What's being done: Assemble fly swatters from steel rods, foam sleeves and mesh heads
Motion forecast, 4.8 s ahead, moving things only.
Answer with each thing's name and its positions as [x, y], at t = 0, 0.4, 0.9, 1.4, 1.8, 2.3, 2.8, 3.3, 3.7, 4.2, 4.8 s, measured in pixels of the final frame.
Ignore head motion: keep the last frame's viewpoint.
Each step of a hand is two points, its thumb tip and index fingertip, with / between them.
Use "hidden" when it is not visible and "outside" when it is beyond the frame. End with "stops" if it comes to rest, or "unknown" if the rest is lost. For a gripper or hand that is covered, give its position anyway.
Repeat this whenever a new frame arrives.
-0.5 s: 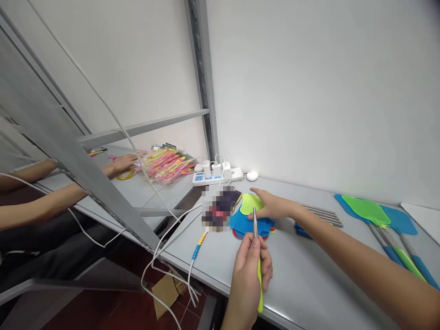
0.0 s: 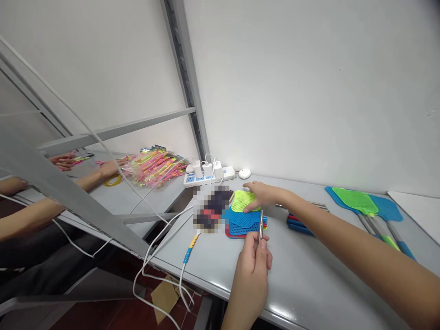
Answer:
steel rod with yellow-green foam handle: [261, 234] [262, 232] [296, 252] [329, 256] [330, 261] [329, 262] [358, 270] [382, 291] [430, 313] [402, 300] [351, 284]
yellow-green mesh swatter head: [244, 201] [247, 209] [349, 208] [429, 270] [429, 276] [430, 279] outside outside outside outside outside
left hand: [262, 238]/[269, 242] [265, 240]/[271, 244] [298, 259]/[303, 263] [323, 260]/[329, 257] [320, 266]/[326, 258] [322, 266]/[327, 257] [342, 271]/[352, 268] [376, 297]/[375, 295] [429, 317]/outside [400, 306]/[387, 323] [335, 283]/[317, 290]
right hand: [246, 215]/[243, 187] [248, 213]/[245, 196] [362, 203]/[362, 225] [423, 270]/[409, 271] [418, 272]/[413, 301] [416, 277]/[414, 315] [432, 288]/outside outside outside [417, 288]/[430, 324] outside

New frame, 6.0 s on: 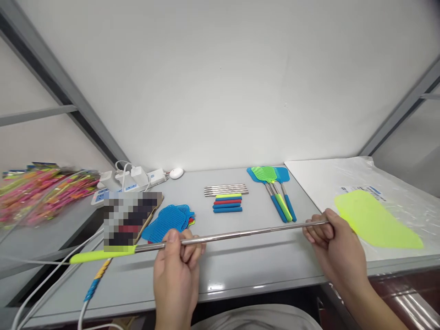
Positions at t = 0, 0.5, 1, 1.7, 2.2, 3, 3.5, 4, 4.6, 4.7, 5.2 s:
steel rod with yellow-green foam handle: [210, 238] [262, 253] [241, 251] [211, 257] [209, 234] [231, 246] [282, 247] [263, 253] [263, 228] [261, 224] [272, 234]
yellow-green mesh swatter head: [375, 220] outside outside outside [429, 240] [412, 204] [393, 210] [374, 216] [389, 206] [386, 201] [374, 212]
left hand: [173, 231]/[174, 259] [243, 239]/[248, 270] [186, 234]/[192, 269] [218, 233]/[216, 270] [188, 217]/[192, 243] [110, 246]/[141, 264] [188, 236]/[212, 246] [222, 239]/[240, 230] [147, 232]/[151, 236] [148, 230]/[149, 231] [201, 232]/[207, 220]
right hand: [324, 211]/[334, 240] [268, 239]/[283, 271] [291, 237]/[307, 271] [295, 225]/[314, 256] [308, 219]/[320, 250] [342, 209]/[343, 230] [297, 226]/[269, 226] unknown

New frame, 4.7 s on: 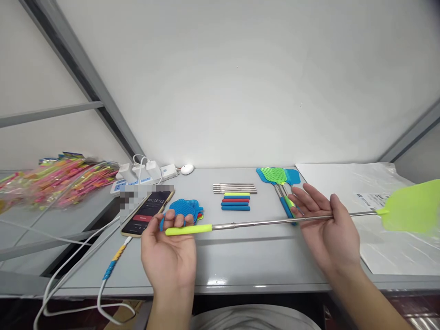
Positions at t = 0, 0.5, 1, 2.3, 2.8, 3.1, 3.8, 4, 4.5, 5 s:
steel rod with yellow-green foam handle: [272, 222] [282, 233] [241, 234] [277, 204] [299, 188] [296, 196] [293, 195] [294, 198] stops
yellow-green mesh swatter head: [413, 207] [399, 219] [356, 217] [279, 143] [282, 167] [283, 172] stops
left hand: [162, 218]/[164, 219] [212, 224]/[217, 213] [179, 223]/[177, 220] [283, 228]/[294, 250] [227, 221]/[229, 225] [237, 230]/[239, 235] stops
right hand: [332, 194]/[307, 187] [293, 205]/[263, 202] [331, 213]/[284, 200] [276, 207]/[266, 197] [304, 194]/[300, 181] [302, 198]/[297, 185] [297, 205]/[290, 192] [301, 203]/[291, 193] [304, 204]/[296, 198] [303, 202]/[294, 199]

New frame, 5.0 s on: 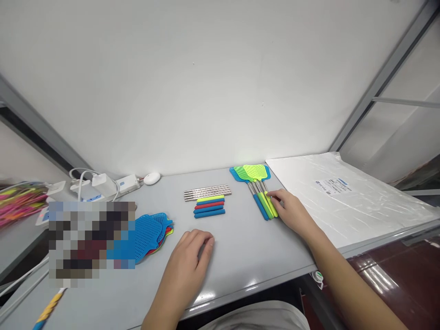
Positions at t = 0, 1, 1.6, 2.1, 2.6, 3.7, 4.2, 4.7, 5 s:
blue foam sleeve: [210, 214] [210, 216] [217, 229] [214, 225] [224, 209] [233, 210] [221, 214] stops
telescopic steel rod: [207, 187] [207, 187] [204, 187] [201, 169] [225, 165] [244, 186] [230, 193] [229, 195] [225, 195]
left hand: [213, 242]/[214, 245] [213, 233]/[211, 215] [216, 240]/[216, 232] [212, 230]/[215, 230] [233, 211]/[224, 222] [243, 208]/[241, 219] [213, 199]/[219, 191] [195, 194]/[206, 189] [209, 199]/[213, 188]
right hand: [273, 198]/[266, 196] [260, 210]/[251, 201] [199, 188]/[201, 189] [205, 175]/[206, 172] [232, 161]/[237, 156] [244, 176]/[237, 179] [235, 173]/[228, 192] [224, 180]/[225, 198] [215, 189]/[222, 206]

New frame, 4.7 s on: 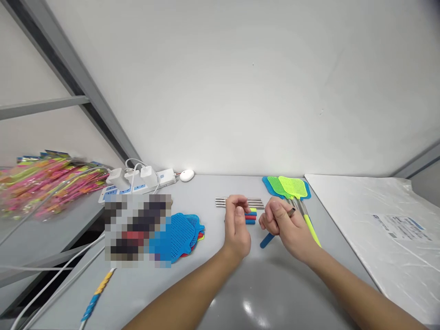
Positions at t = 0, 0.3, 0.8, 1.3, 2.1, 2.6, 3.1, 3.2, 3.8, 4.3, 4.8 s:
blue foam sleeve: [267, 240] [264, 238] [253, 229] [244, 221] [249, 249] [247, 241] [261, 257] [269, 256] [276, 258] [254, 263] [250, 260]
telescopic steel rod: [282, 223] [277, 221] [250, 209] [229, 200] [233, 235] [235, 232] [249, 246] [261, 238] [276, 240] [237, 257] [231, 256]
blue mesh swatter head: [174, 237] [174, 237] [174, 237] [174, 237] [174, 237] [173, 240] [204, 237] [229, 234] [241, 237] [164, 242] [174, 239]
left hand: [238, 207]/[247, 202] [255, 219]/[259, 206] [277, 220]/[285, 218] [217, 182]/[228, 193] [209, 239]/[215, 225] [165, 272]/[182, 243] [198, 270]/[212, 266] [216, 264]/[236, 263] [220, 251]/[218, 247] [185, 240]/[193, 234] [194, 240]/[201, 236]
right hand: [273, 200]/[271, 220] [262, 208]/[267, 228] [257, 223]/[253, 231] [245, 228]/[243, 237] [240, 250]/[233, 250] [238, 244]/[234, 243] [249, 261]/[243, 255] [257, 262]/[254, 252] [265, 259]/[269, 270] [243, 266]/[241, 275] [239, 263]/[233, 264]

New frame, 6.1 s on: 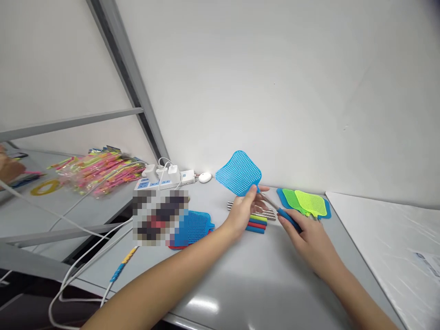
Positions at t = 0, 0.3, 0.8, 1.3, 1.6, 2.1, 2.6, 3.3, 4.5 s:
blue foam sleeve: [289, 220] [280, 228] [276, 236] hidden hidden hidden hidden hidden [336, 252]
telescopic steel rod: [272, 205] [262, 217] [264, 229] [266, 234] [263, 234] [259, 240] [256, 229] [257, 229] [243, 221]
blue mesh swatter head: [239, 173] [221, 192] [219, 202] [230, 208] [228, 216] [222, 221] [202, 198] [179, 188] [117, 175]
left hand: [256, 185]/[269, 190] [236, 199]/[247, 204] [238, 214]/[247, 235] [247, 223]/[255, 242] [257, 235]/[263, 243] [252, 233]/[252, 247] [231, 208]/[230, 225] [228, 202]/[223, 224] [233, 201]/[227, 226]
right hand: [282, 219]/[277, 217] [273, 229]/[267, 220] [272, 234]/[275, 252] [266, 238]/[265, 234] [267, 235]/[264, 237] [261, 243]/[267, 257] [269, 235]/[272, 245] [284, 246]/[289, 257] [282, 237]/[288, 246]

